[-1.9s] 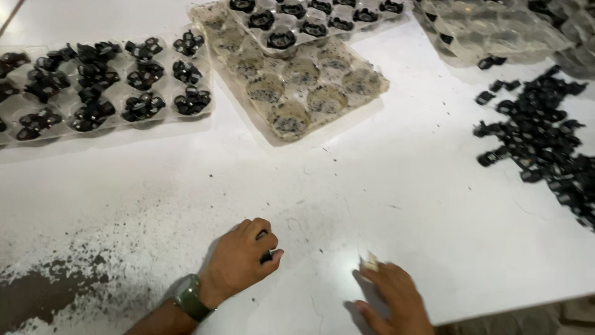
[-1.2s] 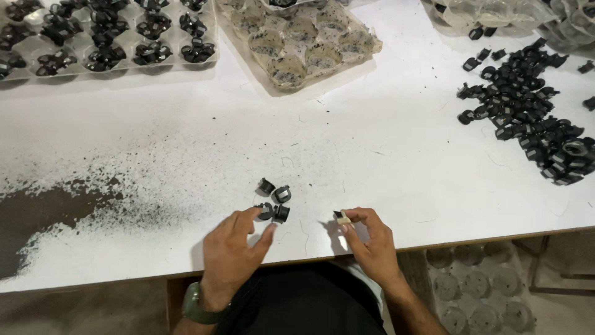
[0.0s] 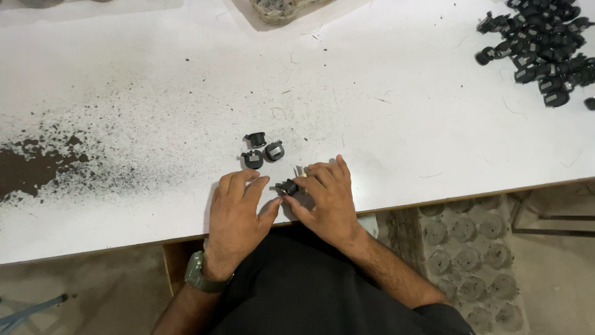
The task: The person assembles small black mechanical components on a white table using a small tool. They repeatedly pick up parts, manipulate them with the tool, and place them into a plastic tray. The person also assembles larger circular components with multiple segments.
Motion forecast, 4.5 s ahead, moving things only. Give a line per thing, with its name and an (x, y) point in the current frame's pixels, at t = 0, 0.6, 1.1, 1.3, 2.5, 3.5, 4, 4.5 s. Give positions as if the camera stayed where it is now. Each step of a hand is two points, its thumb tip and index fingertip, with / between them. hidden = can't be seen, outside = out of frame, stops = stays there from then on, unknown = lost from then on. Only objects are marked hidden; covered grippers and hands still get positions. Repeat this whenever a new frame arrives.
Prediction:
small blade tool with cream handle: (299, 173) (310, 175) (305, 208) (303, 208) hidden (307, 181) (300, 181) (301, 184)
small black coil bobbin: (287, 188) (292, 188) (292, 185) (292, 183) (290, 186) (292, 194) (291, 196) (294, 199)
left hand: (278, 201)/(269, 178) (279, 210)/(268, 195) (282, 200)/(279, 191) (281, 199)/(279, 193) (281, 202)/(282, 195) (279, 199)/(282, 187) (280, 192)/(276, 194) (287, 195)/(288, 186)
right hand: (290, 201)/(297, 181) (299, 203)/(305, 186) (297, 210)/(299, 198) (296, 211)/(297, 200) (295, 209)/(294, 206) (300, 205)/(300, 189) (291, 212)/(295, 191) (292, 213)/(299, 194)

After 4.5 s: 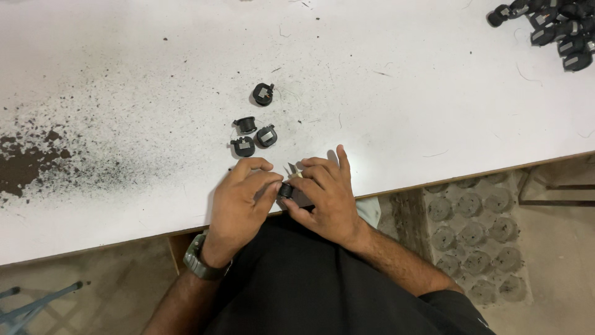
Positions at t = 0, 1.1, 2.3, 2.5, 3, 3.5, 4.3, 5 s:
small blade tool with cream handle: (295, 171) (299, 173) (314, 187) (317, 189) (309, 170) (314, 160) (304, 195) (308, 206)
small black coil bobbin: (285, 190) (289, 190) (291, 188) (301, 169) (311, 145) stops
small black coil bobbin: (266, 137) (266, 137) (266, 137) (266, 137) (281, 171) (297, 182) stops
left hand: (280, 185)/(280, 175) (275, 195)/(274, 189) (281, 198)/(278, 197) (272, 179)/(266, 168) (280, 188)/(276, 170) (291, 191)/(296, 170) (284, 196)/(281, 190) (286, 193)/(284, 189)
right hand: (287, 202)/(293, 182) (289, 204)/(296, 186) (294, 207)/(294, 203) (308, 188)/(307, 181) (311, 193)/(303, 181) (305, 196)/(305, 169) (305, 206)/(303, 196) (301, 206)/(301, 199)

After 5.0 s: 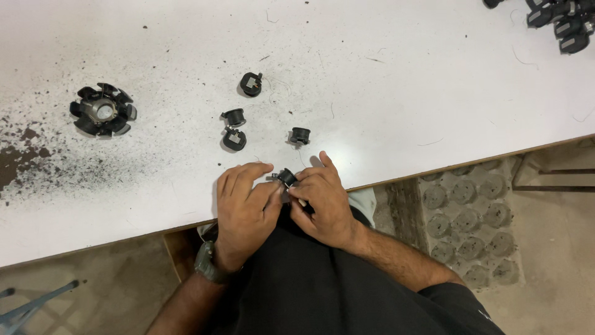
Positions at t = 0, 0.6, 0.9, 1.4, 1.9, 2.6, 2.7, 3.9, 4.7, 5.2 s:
small blade tool with cream handle: (300, 200) (303, 176) (304, 164) (302, 173) (294, 171) (295, 171) (296, 170) (305, 163) (317, 166) (349, 141)
small black coil bobbin: (299, 136) (299, 136) (299, 136) (299, 136) (299, 136) (299, 136) (299, 136) (299, 136) (299, 136) (310, 107)
small black coil bobbin: (286, 178) (282, 179) (285, 178) (293, 185) (284, 187) (280, 186) (281, 189) (301, 149) (301, 148) (313, 122)
small black coil bobbin: (234, 140) (234, 140) (234, 140) (234, 140) (234, 140) (234, 140) (234, 140) (234, 140) (234, 140) (307, 137)
small black coil bobbin: (233, 117) (233, 117) (233, 117) (233, 117) (233, 117) (233, 117) (233, 117) (233, 117) (233, 117) (269, 95)
small black coil bobbin: (251, 84) (251, 84) (251, 84) (251, 84) (251, 84) (251, 84) (251, 84) (251, 84) (251, 84) (266, 69)
left hand: (277, 188)/(275, 184) (273, 191)/(274, 185) (274, 191)/(268, 164) (280, 200)/(279, 196) (263, 201)/(261, 200) (272, 197)/(272, 191) (270, 195)/(268, 190) (250, 158)/(218, 140) (286, 202)/(247, 148) (323, 156)/(305, 82)
right hand: (293, 200)/(293, 193) (290, 200)/(288, 197) (294, 191)/(294, 173) (299, 196)/(294, 176) (285, 200)/(288, 179) (283, 200)/(285, 179) (284, 202)/(283, 180) (308, 178)/(301, 171) (310, 185)/(306, 171) (346, 162)/(340, 152)

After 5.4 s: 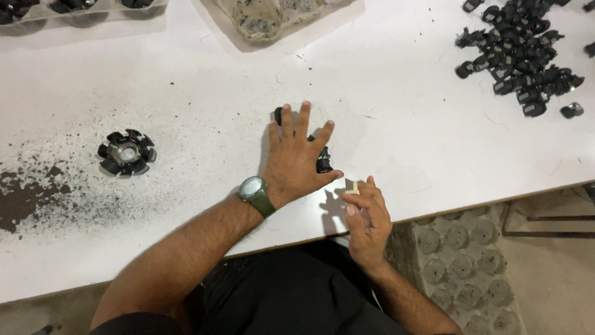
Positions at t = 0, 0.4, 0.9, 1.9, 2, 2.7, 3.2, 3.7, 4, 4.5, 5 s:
small blade tool with cream handle: (351, 188) (348, 189) (350, 204) (335, 192) (334, 193) (333, 199) (311, 204) (313, 208) (311, 212) (313, 220) (308, 223)
small black coil bobbin: (324, 165) (313, 96) hidden hidden hidden hidden hidden hidden hidden hidden hidden
round segmented stator: (126, 153) (126, 153) (126, 153) (130, 120) (171, 134) (276, 197) (284, 217) stops
left hand: (336, 177)/(327, 125) (316, 106)/(311, 90) (178, 3)/(170, 3) (156, 145)/(128, 119) (185, 163)/(171, 135) (279, 225)/(272, 162) (284, 214)/(288, 189) (277, 222)/(263, 213) (280, 215)/(272, 211) (288, 228)/(280, 210) (286, 214)/(284, 205)
right hand: (350, 206)/(344, 198) (350, 205)/(343, 200) (345, 210)/(343, 209) (333, 208)/(330, 199) (330, 208)/(328, 200) (330, 207)/(335, 193) (307, 210)/(315, 199) (307, 211)/(316, 200) (304, 212)/(313, 203) (305, 220)/(314, 212) (301, 223)/(305, 214)

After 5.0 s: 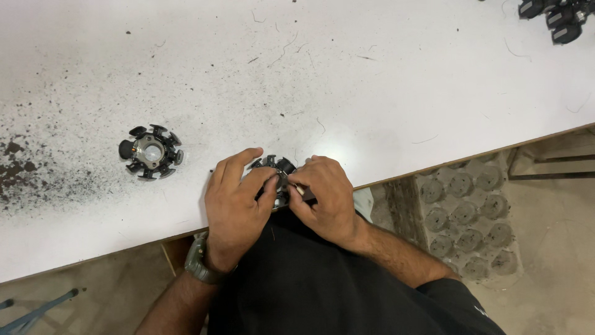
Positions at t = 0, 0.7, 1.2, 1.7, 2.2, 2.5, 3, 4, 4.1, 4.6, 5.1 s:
small blade tool with cream handle: (297, 188) (296, 186) (298, 187) (302, 182) (299, 189) (294, 186) (293, 186) (342, 121) (351, 111) (315, 156) (285, 188)
round segmented stator: (273, 182) (272, 181) (273, 183) (274, 182) (275, 183) (276, 182) (278, 182) (331, 123) (339, 113) (344, 110) (344, 110)
round segmented stator: (151, 152) (151, 152) (151, 152) (151, 152) (151, 152) (151, 152) (151, 152) (153, 150) (188, 157) (255, 184) (259, 181)
left hand: (272, 179)/(270, 170) (276, 180)/(271, 178) (269, 179)/(262, 165) (265, 176)/(265, 164) (266, 172)/(266, 162) (264, 175)/(263, 166) (265, 177)/(263, 170) (192, 163)/(123, 119) (210, 179)/(168, 123) (256, 195)/(246, 175) (257, 184)/(250, 176)
right hand: (290, 188)/(293, 179) (288, 187)/(291, 178) (290, 185)/(292, 177) (294, 181)/(297, 176) (289, 187)/(292, 179) (283, 187)/(285, 179) (284, 186)/(286, 178) (334, 123)/(340, 117) (344, 113)/(350, 106) (314, 157)/(320, 146) (276, 188)/(277, 179)

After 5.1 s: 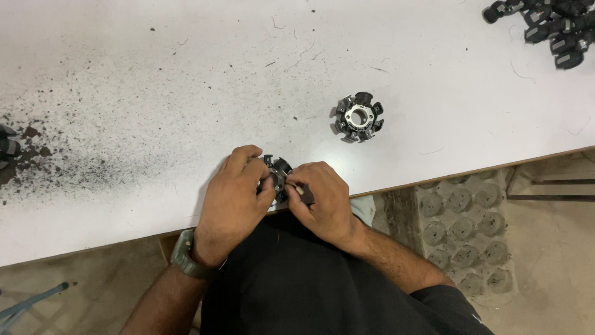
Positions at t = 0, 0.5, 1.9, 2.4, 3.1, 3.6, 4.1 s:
small blade tool with cream handle: (297, 188) (293, 188) (297, 183) (298, 183) (294, 190) (289, 193) (314, 167)
left hand: (269, 183)/(262, 174) (269, 181)/(268, 170) (263, 176)/(260, 162) (264, 178)/(264, 166) (263, 175)/(262, 169) (260, 181)/(258, 175) (288, 194)/(256, 150)
right hand: (288, 188)/(290, 178) (286, 188)/(287, 175) (290, 183)/(293, 174) (290, 183)/(291, 174) (282, 188)/(284, 177) (278, 190)/(281, 183) (313, 172)/(318, 163)

